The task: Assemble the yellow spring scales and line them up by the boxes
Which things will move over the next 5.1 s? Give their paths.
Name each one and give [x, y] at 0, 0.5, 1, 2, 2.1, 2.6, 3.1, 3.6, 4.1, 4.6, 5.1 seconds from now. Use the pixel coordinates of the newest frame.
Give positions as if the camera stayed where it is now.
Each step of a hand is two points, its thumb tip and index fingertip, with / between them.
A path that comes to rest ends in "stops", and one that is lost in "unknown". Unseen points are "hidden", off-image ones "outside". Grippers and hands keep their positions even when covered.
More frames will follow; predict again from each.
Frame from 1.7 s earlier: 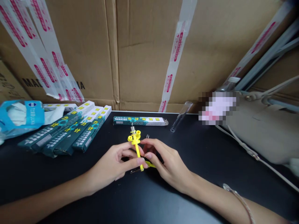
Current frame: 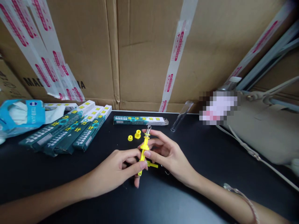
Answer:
yellow rod with spring and hook: [144, 153] [131, 142] [134, 145] [129, 164] [127, 166] [128, 171] [126, 174] [126, 172] [130, 165] [116, 157] [118, 157]
flat yellow slotted stem: [152, 165] [142, 161] [149, 154] stops
U-shaped metal wire handle: [166, 170] [166, 170] [166, 170] [166, 170] [166, 170] [166, 170] [166, 170] [166, 170] [169, 166] [159, 150] [157, 149]
left hand: [149, 162]/[142, 173] [138, 145]/[139, 138] [142, 150]/[138, 134] [137, 145]/[142, 152] [138, 146]/[143, 155] [145, 160]/[146, 160] [147, 159]/[146, 168] [143, 150]/[144, 163] [138, 139]/[142, 148] [121, 129]/[126, 138] [122, 131]/[128, 140]
right hand: [145, 153]/[143, 132] [143, 164]/[142, 153] [146, 156]/[142, 156] [147, 148]/[146, 146] [154, 138]/[151, 138] [150, 151]/[145, 143] [150, 157]/[144, 155] [155, 148]/[154, 154] [170, 177]/[164, 161] [159, 155]/[156, 148] [154, 144]/[152, 143]

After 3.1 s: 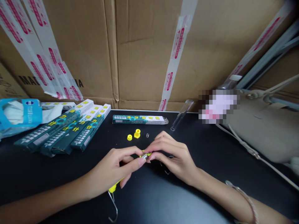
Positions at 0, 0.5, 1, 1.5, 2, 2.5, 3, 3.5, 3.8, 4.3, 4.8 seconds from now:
yellow rod with spring and hook: [125, 174] [125, 172] [129, 165] [115, 157] [117, 158] [118, 155] [116, 157] [116, 156] [117, 159] [121, 160] [118, 157]
flat yellow slotted stem: [149, 154] [149, 154] [149, 154] [149, 154] [149, 154] [149, 154] [149, 154] [149, 154] [146, 157] [143, 147] [141, 149]
U-shaped metal wire handle: [167, 166] [167, 166] [168, 166] [159, 149] [157, 148] [158, 143] stops
left hand: [146, 159]/[146, 168] [142, 150]/[144, 163] [138, 139]/[141, 148] [120, 129]/[125, 137] [121, 131]/[127, 139] [126, 131]/[130, 139] [125, 131]/[128, 140] [124, 129]/[127, 141] [132, 135]/[132, 147] [138, 150]/[136, 158] [137, 147]/[136, 149]
right hand: [150, 157]/[144, 155] [155, 148]/[153, 154] [170, 176]/[163, 161] [159, 155]/[156, 147] [154, 144]/[151, 143] [149, 135]/[145, 132] [151, 132]/[148, 132] [157, 148]/[144, 147] [149, 158]/[143, 157] [145, 148]/[136, 144] [144, 148]/[134, 143]

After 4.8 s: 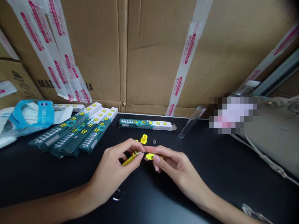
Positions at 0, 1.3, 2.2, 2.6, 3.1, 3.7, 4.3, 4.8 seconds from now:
yellow rod with spring and hook: [125, 164] [124, 164] [126, 165] [128, 182] [131, 174] [130, 176] [129, 178] [130, 179]
flat yellow slotted stem: [150, 157] [152, 162] [150, 160] [150, 157] [153, 159] [150, 157] [155, 158] [154, 167]
left hand: [144, 154]/[144, 155] [143, 156]/[144, 155] [144, 157]/[144, 158] [147, 157]/[146, 158] [147, 154]/[144, 151] [146, 159]/[142, 157] [146, 160]/[143, 159] [144, 161]/[143, 161]
right hand: [152, 156]/[142, 150] [154, 161]/[143, 153] [151, 159]/[144, 155] [151, 158]/[143, 151] [154, 161]/[144, 149] [152, 158]/[145, 150] [151, 158]/[149, 156] [152, 164]/[156, 175]

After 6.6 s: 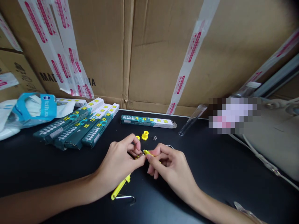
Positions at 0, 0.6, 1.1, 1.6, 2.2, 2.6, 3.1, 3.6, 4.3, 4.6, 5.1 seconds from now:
yellow rod with spring and hook: [131, 172] [130, 165] [128, 168] [128, 170] [124, 173] [125, 175] [126, 175] [126, 174] [126, 170] [125, 173] [124, 178]
flat yellow slotted stem: [149, 154] [153, 156] [155, 153] [155, 148] [149, 144] [150, 148] [149, 149] [149, 147] [146, 141] [148, 144] [149, 150]
small metal spring: [155, 138] [155, 138] [155, 138] [155, 138] [155, 138] [157, 141] [155, 145] hidden hidden hidden hidden
clear plastic tube: [192, 121] [192, 121] [192, 121] [192, 121] [192, 121] [192, 121] [192, 121] [192, 121] [200, 119] [180, 128] [168, 137]
left hand: [144, 156]/[138, 154] [148, 150]/[131, 148] [148, 149]/[133, 148] [150, 155]/[150, 154] [149, 150]/[142, 155] [150, 153]/[143, 159] [151, 153]/[143, 158] [151, 152]/[144, 157] [149, 146]/[142, 151] [150, 149]/[143, 154] [155, 169]/[135, 146]
right hand: [146, 154]/[153, 163] [151, 157]/[154, 166] [156, 153]/[148, 146] [159, 148]/[152, 141] [164, 137]/[162, 131] [158, 141]/[156, 140] [156, 147]/[155, 144] [156, 149]/[162, 136] [184, 121]/[185, 121] [169, 133]/[165, 131] [158, 146]/[156, 142]

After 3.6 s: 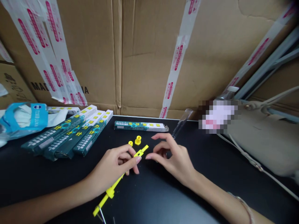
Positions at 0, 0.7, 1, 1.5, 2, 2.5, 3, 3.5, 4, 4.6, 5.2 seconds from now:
yellow rod with spring and hook: [118, 182] [118, 177] [117, 180] [116, 186] [119, 192] [122, 197] [119, 198] [117, 198] [119, 195] [150, 143] [147, 148]
flat yellow slotted stem: [141, 152] [138, 146] [140, 149] [141, 155] [140, 156] [137, 159] [140, 159] [143, 161] [145, 157] [174, 128] [172, 128]
clear plastic tube: [182, 123] [188, 122] [168, 133] [158, 141] [153, 146] [151, 148] [150, 147] [150, 152] [151, 150] [180, 126] [171, 129]
left hand: [143, 157]/[136, 163] [140, 151]/[134, 157] [141, 154]/[135, 160] [146, 174]/[128, 153] [146, 184]/[132, 143] [144, 189]/[136, 143] [146, 194]/[136, 144] [146, 193]/[136, 144] [147, 182]/[137, 145] [142, 156]/[141, 146] [142, 156]/[137, 151]
right hand: [148, 154]/[153, 141] [174, 125]/[176, 125] [158, 138]/[156, 136] [148, 151]/[147, 147] [146, 155]/[143, 149] [143, 158]/[141, 153] [143, 157]/[140, 152] [138, 180]/[138, 161] [133, 179]/[137, 161] [161, 136]/[167, 128] [163, 133]/[158, 134]

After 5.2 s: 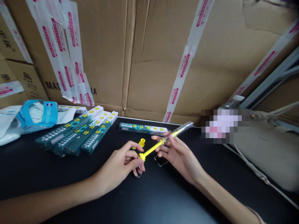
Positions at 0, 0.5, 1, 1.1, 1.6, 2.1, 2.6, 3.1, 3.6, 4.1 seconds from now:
yellow rod with spring and hook: [152, 150] [153, 153] [152, 155] [151, 155] [151, 157] [144, 160] [131, 161] [122, 159] [118, 162] [117, 160]
flat yellow slotted stem: [178, 133] [174, 130] [175, 133] [176, 133] [176, 133] [175, 144] [159, 147] [153, 147] [149, 153] [143, 148]
clear plastic tube: [176, 133] [162, 144] [162, 146] [162, 147] [162, 147] [172, 145] [163, 144] [152, 147] [144, 155] [136, 151]
large yellow cap: [142, 143] [142, 143] [142, 143] [142, 143] [142, 143] [142, 143] [142, 143] [142, 143] [142, 143] [151, 141]
left hand: [147, 158]/[142, 153] [148, 169]/[142, 156] [144, 170]/[138, 157] [144, 169]/[138, 156] [147, 170]/[142, 156] [151, 172]/[147, 167] [148, 160]/[146, 167] [127, 139]/[134, 154] [133, 160]/[132, 161] [128, 154]/[131, 151]
right hand: [168, 137]/[163, 138] [153, 156]/[150, 144] [147, 160]/[148, 152] [147, 160]/[148, 152] [147, 161]/[147, 153] [156, 157]/[156, 143] [169, 144]/[166, 131] [163, 144]/[161, 137] [150, 155]/[150, 134] [151, 144]/[155, 146]

